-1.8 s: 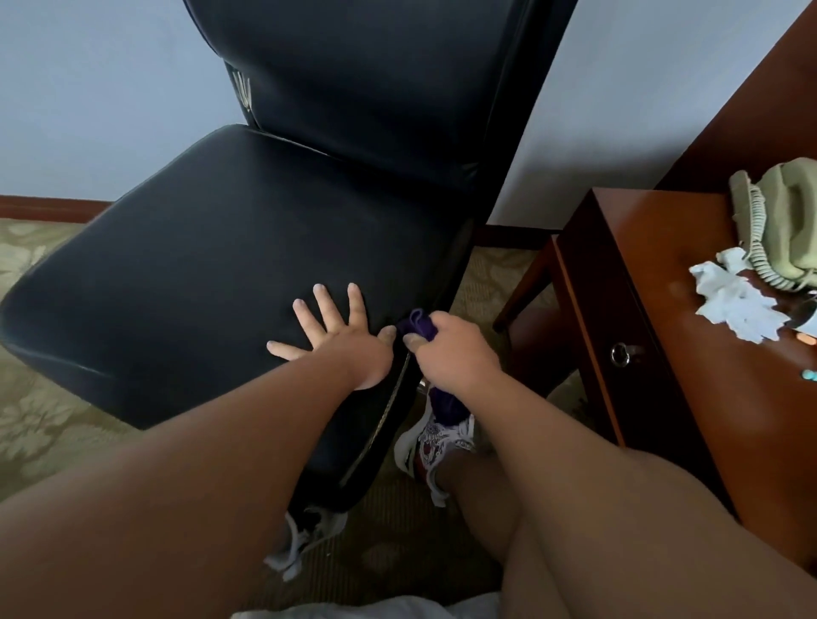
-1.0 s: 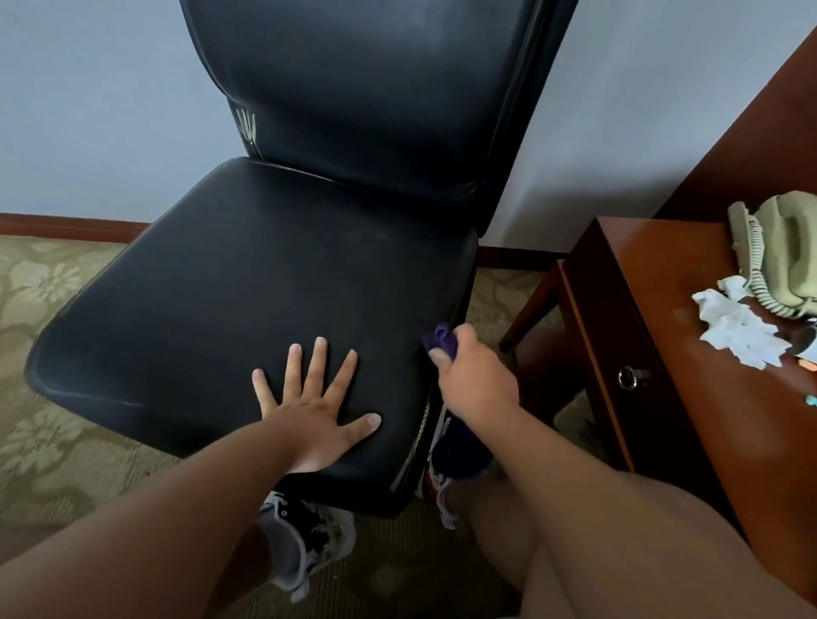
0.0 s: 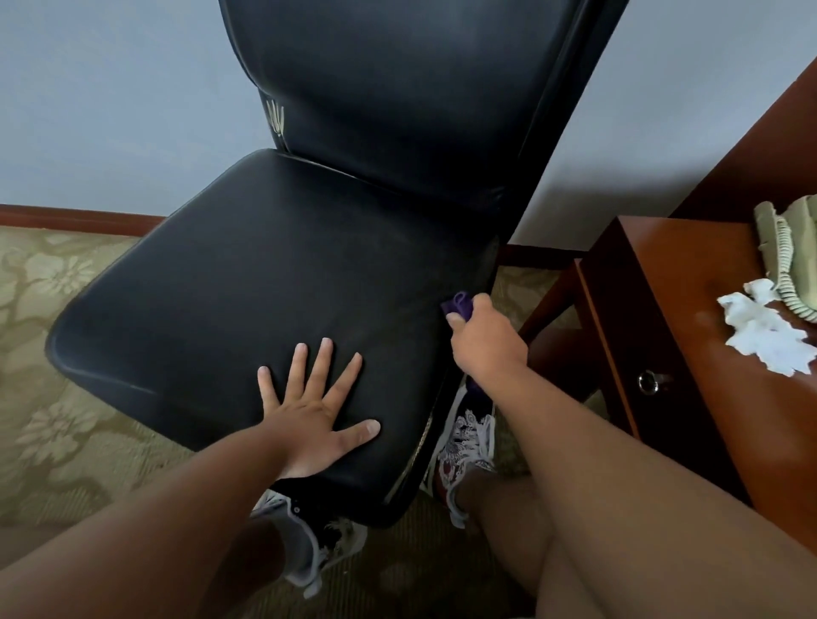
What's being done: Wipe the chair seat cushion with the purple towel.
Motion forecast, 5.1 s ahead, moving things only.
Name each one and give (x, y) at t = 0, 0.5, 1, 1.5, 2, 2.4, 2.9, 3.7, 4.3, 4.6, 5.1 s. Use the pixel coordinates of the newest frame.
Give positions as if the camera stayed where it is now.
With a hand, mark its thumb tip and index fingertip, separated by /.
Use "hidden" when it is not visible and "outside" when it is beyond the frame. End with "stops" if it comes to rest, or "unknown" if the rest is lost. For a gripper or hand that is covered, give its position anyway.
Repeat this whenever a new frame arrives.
purple towel: (460, 308) (442, 355) (452, 316) (453, 318) (433, 412) (464, 349) (462, 430) (481, 359) (453, 346) (465, 302) (450, 428)
left hand: (377, 423)/(357, 355) (401, 410)/(371, 350) (377, 422)/(356, 356) (393, 413)/(366, 351) (406, 409)/(374, 350) (418, 403)/(381, 346) (443, 389)/(398, 337) (442, 384)/(399, 334) (403, 408)/(376, 349) (412, 404)/(381, 346) (417, 399)/(382, 344)
right hand: (455, 309)/(470, 313) (429, 362)/(443, 356) (448, 314)/(464, 319) (443, 322)/(456, 323) (427, 416)/(443, 410) (462, 348)/(467, 346) (455, 438)/(464, 428) (482, 352)/(495, 364) (454, 339)/(469, 356) (465, 295)/(477, 309) (451, 413)/(464, 421)

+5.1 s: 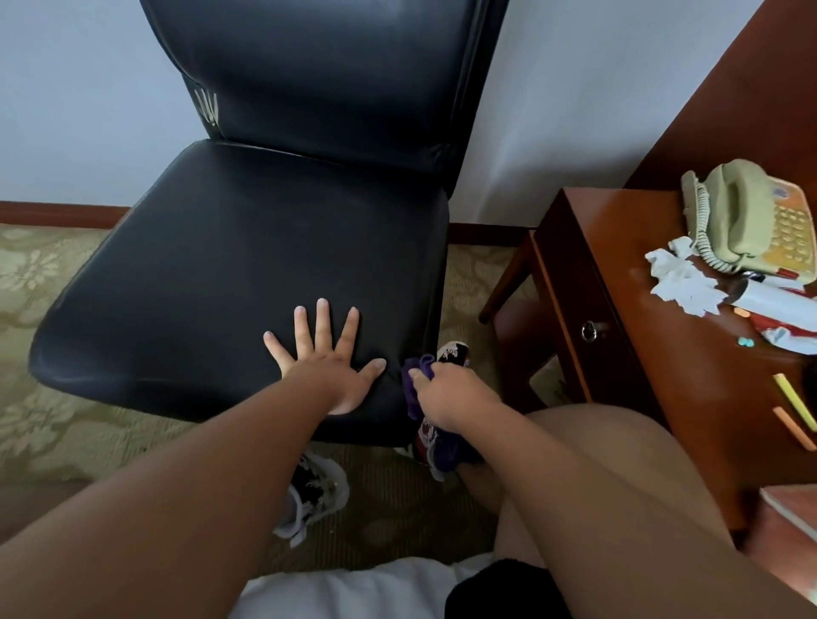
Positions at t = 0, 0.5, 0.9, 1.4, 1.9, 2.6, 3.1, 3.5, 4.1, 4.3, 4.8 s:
purple towel: (416, 380) (396, 444) (444, 352) (415, 421) (449, 335) (462, 310) (385, 329) (416, 302) (369, 353) (433, 319) (325, 356)
black leather swivel chair: (283, 230) (289, 230) (291, 226) (285, 225) (275, 227) (271, 227) stops
left hand: (385, 354)/(351, 308) (382, 357)/(349, 309) (404, 339)/(367, 298) (396, 307)/(383, 284) (302, 335)/(290, 298) (301, 337)/(291, 299) (290, 338)/(283, 301) (300, 337)/(291, 300) stops
right hand: (416, 366)/(429, 375) (407, 440)/(400, 430) (445, 342)/(451, 355) (410, 379)/(429, 375) (435, 340)/(446, 346) (454, 316)/(472, 304) (387, 336)/(391, 315) (397, 309)/(439, 287) (384, 345)/(371, 323) (446, 317)/(436, 298) (308, 388)/(318, 378)

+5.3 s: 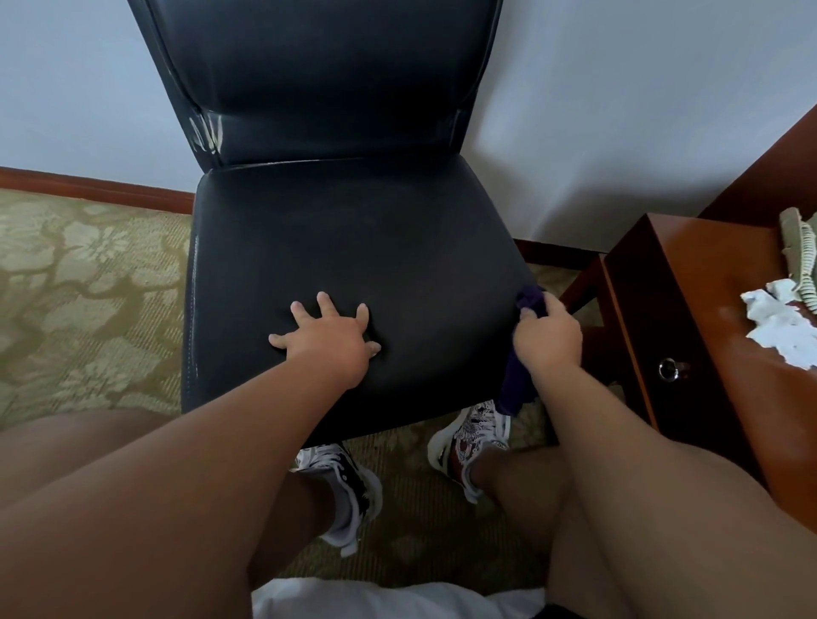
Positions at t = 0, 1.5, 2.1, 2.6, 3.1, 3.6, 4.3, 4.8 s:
purple towel: (520, 342) (464, 355) (362, 393) (450, 358) (408, 367) (413, 345) (453, 348) (424, 392)
black leather swivel chair: (350, 225) (348, 230) (340, 234) (337, 233) (332, 235) (325, 241) (315, 248) (318, 252)
left hand: (373, 340)/(363, 301) (382, 334)/(372, 303) (328, 379)/(340, 341) (335, 384)/(349, 344) (347, 385)/(358, 344) (385, 382)/(386, 343) (401, 402)/(403, 340) (409, 399)/(412, 342)
right hand: (531, 307)/(544, 290) (474, 355)/(464, 322) (368, 426)/(350, 383) (467, 330)/(474, 300) (419, 335)/(433, 290) (399, 381)/(423, 319) (456, 326)/(461, 301) (420, 403)/(426, 364)

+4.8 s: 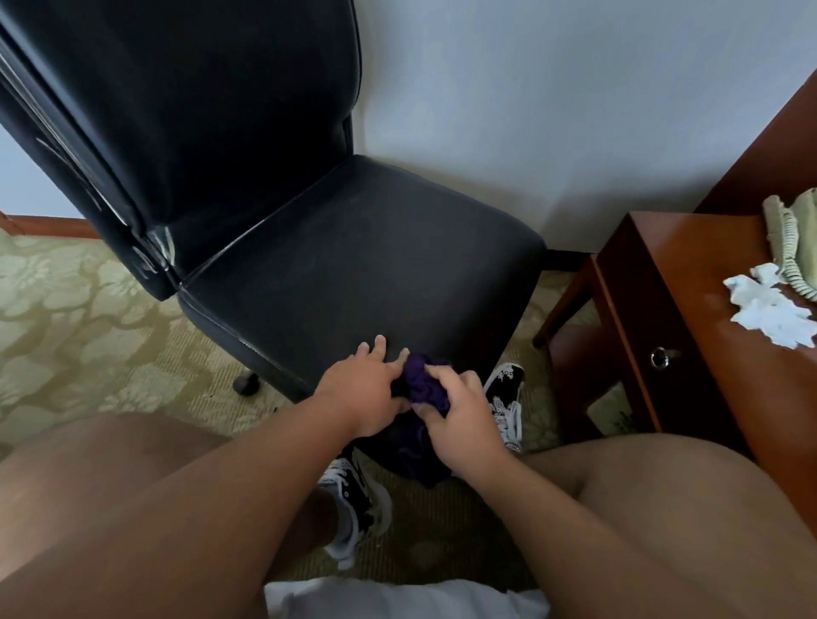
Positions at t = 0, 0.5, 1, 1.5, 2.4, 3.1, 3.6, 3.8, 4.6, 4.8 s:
purple towel: (421, 389) (466, 344) (430, 374) (487, 346) (508, 319) (536, 322) (410, 341) (422, 345) (417, 327) (489, 306)
left hand: (409, 396)/(409, 345) (414, 394)/(415, 346) (420, 389)/(415, 359) (412, 406)/(420, 350) (402, 404)/(406, 318) (419, 387)/(413, 318) (400, 380)/(402, 339) (400, 387)/(403, 326) (415, 389)/(408, 324) (411, 390)/(408, 323)
right hand: (418, 399)/(422, 364) (465, 313)/(471, 295) (418, 404)/(436, 355) (482, 350)/(489, 322) (508, 319)/(513, 313) (535, 326)/(549, 310) (407, 359)/(414, 325) (427, 342)/(436, 315) (426, 313)/(425, 292) (508, 283)/(506, 275)

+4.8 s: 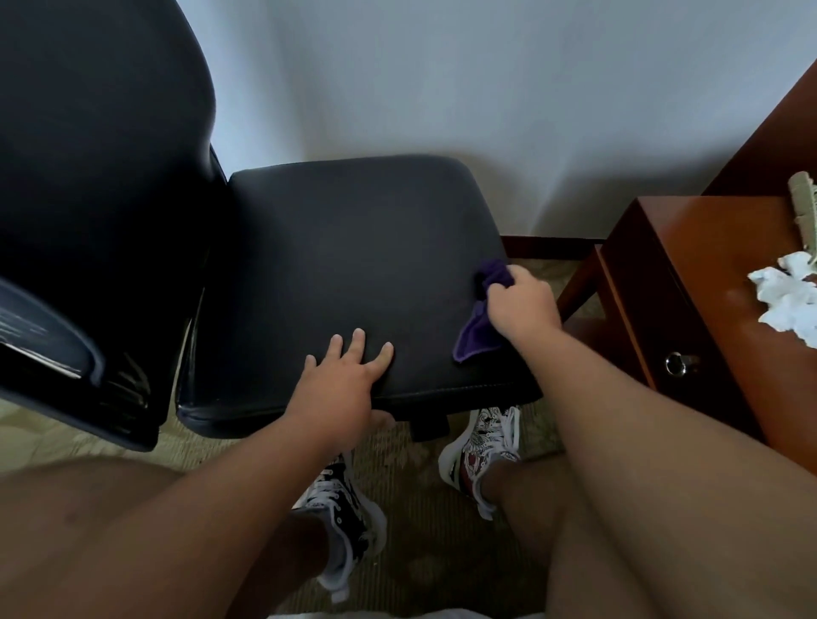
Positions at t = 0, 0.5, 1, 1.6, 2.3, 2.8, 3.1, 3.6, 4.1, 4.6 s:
purple towel: (483, 311) (397, 346) (533, 367) (433, 365) (531, 372) (461, 380) (436, 383) (449, 369) (478, 359) (342, 379)
black leather swivel chair: (283, 271) (287, 274) (282, 277) (283, 273) (284, 271) (282, 273) (281, 274) (277, 276) (265, 278) (269, 278)
left hand: (396, 413)/(391, 336) (396, 411)/(390, 341) (403, 411)/(394, 332) (392, 410)/(387, 335) (397, 406)/(390, 333) (391, 406)/(387, 335) (394, 405)/(388, 334) (406, 398)/(399, 328) (330, 430)/(318, 338) (322, 407)/(323, 338)
right hand: (502, 285)/(500, 275) (394, 360)/(398, 326) (555, 357)/(563, 353) (412, 382)/(442, 346) (550, 371)/(545, 396) (456, 370)/(476, 382) (438, 373)/(455, 363) (417, 384)/(472, 351) (472, 352)/(514, 346) (329, 393)/(355, 381)

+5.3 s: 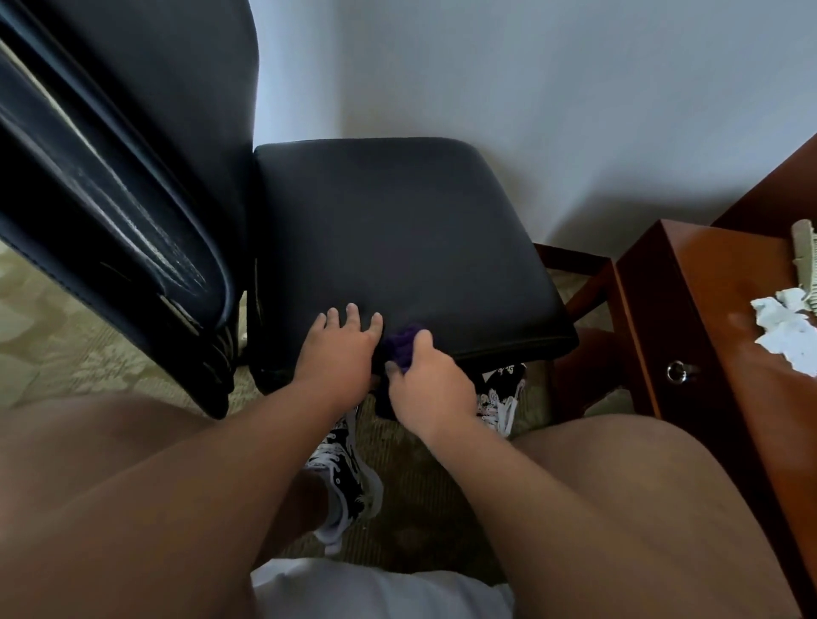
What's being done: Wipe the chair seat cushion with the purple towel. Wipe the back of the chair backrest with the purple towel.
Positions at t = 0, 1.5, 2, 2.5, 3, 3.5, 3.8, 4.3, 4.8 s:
purple towel: (402, 347) (526, 331) (383, 321) (386, 341) (415, 371) (308, 355) (329, 374) (247, 374) (291, 375)
black leather swivel chair: (324, 240) (328, 240) (333, 240) (322, 247) (320, 252) (304, 241) (298, 241) stops
left hand: (377, 368)/(375, 308) (380, 380)/(373, 306) (377, 372)/(372, 314) (296, 383)/(286, 337) (221, 392)/(179, 346) (209, 378)/(188, 337) (189, 351)/(180, 315) (194, 353)/(190, 318) (187, 337)/(184, 307)
right hand: (394, 357)/(410, 355) (536, 320)/(553, 319) (388, 339)/(398, 329) (387, 338)/(400, 328) (413, 363)/(431, 361) (309, 363)/(325, 356) (331, 363)/(354, 356) (250, 376)/(269, 364) (293, 346)/(316, 345)

